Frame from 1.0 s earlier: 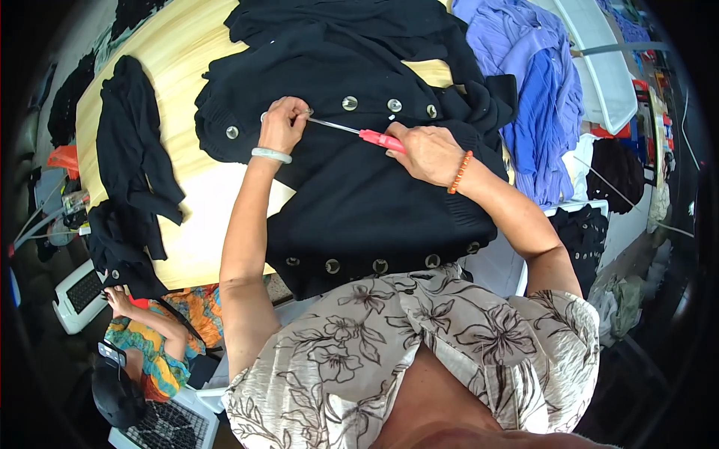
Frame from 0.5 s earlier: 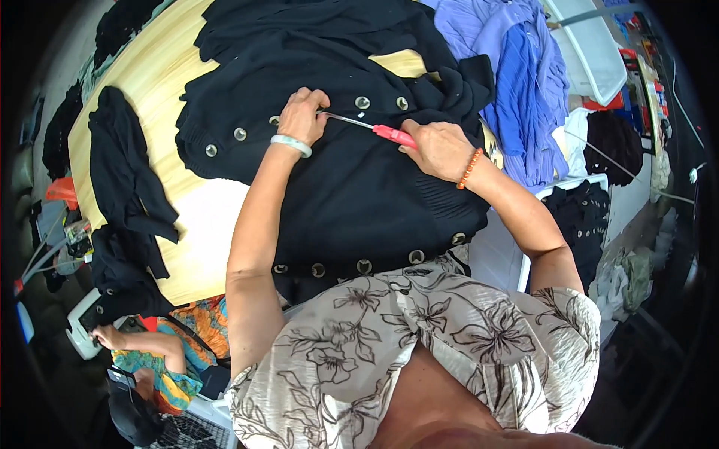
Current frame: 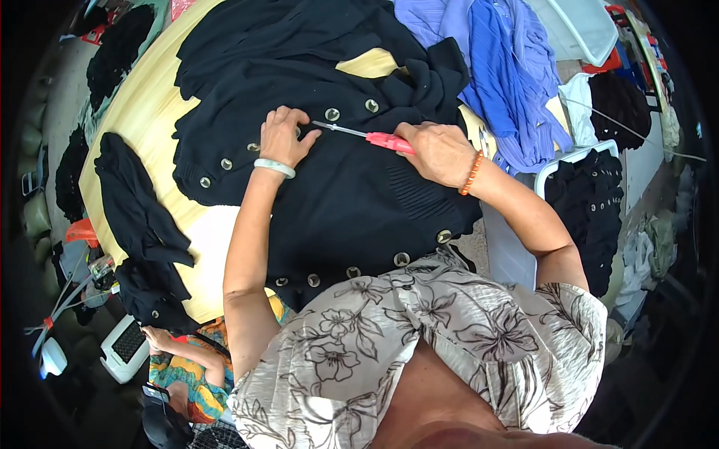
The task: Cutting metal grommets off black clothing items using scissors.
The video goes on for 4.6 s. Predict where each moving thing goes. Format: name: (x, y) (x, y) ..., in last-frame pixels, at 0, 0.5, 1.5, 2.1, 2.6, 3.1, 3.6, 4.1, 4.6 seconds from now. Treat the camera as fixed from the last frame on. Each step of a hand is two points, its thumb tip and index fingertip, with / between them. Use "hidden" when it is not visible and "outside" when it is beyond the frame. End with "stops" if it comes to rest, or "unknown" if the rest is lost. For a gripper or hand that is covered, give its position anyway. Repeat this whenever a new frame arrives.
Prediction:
red-handled scissors: (376, 138) (416, 136) (396, 107) (245, 100) (221, 42) (313, 2) outside (386, 4) (432, 46)
black cardigan with metal buttons: (281, 92) (281, 92) (274, 117) (259, 146) (272, 105) (262, 94) (268, 103) (293, 110) (285, 113)
left hand: (310, 133)/(303, 118) (348, 122)/(342, 106) (195, 170)/(177, 178) (175, 131)/(172, 119) (278, 147)/(265, 145) (75, 113)/(88, 75) (140, 315)/(128, 290) (175, 200)/(176, 185) (367, 92)/(360, 65)
right hand: (401, 151)/(406, 139) (442, 152)/(444, 139) (407, 125)/(424, 116) (233, 130)/(240, 110) (225, 85)/(237, 81) outside (422, 57)/(418, 22) (407, 45)/(427, 35) (445, 69)/(460, 56)

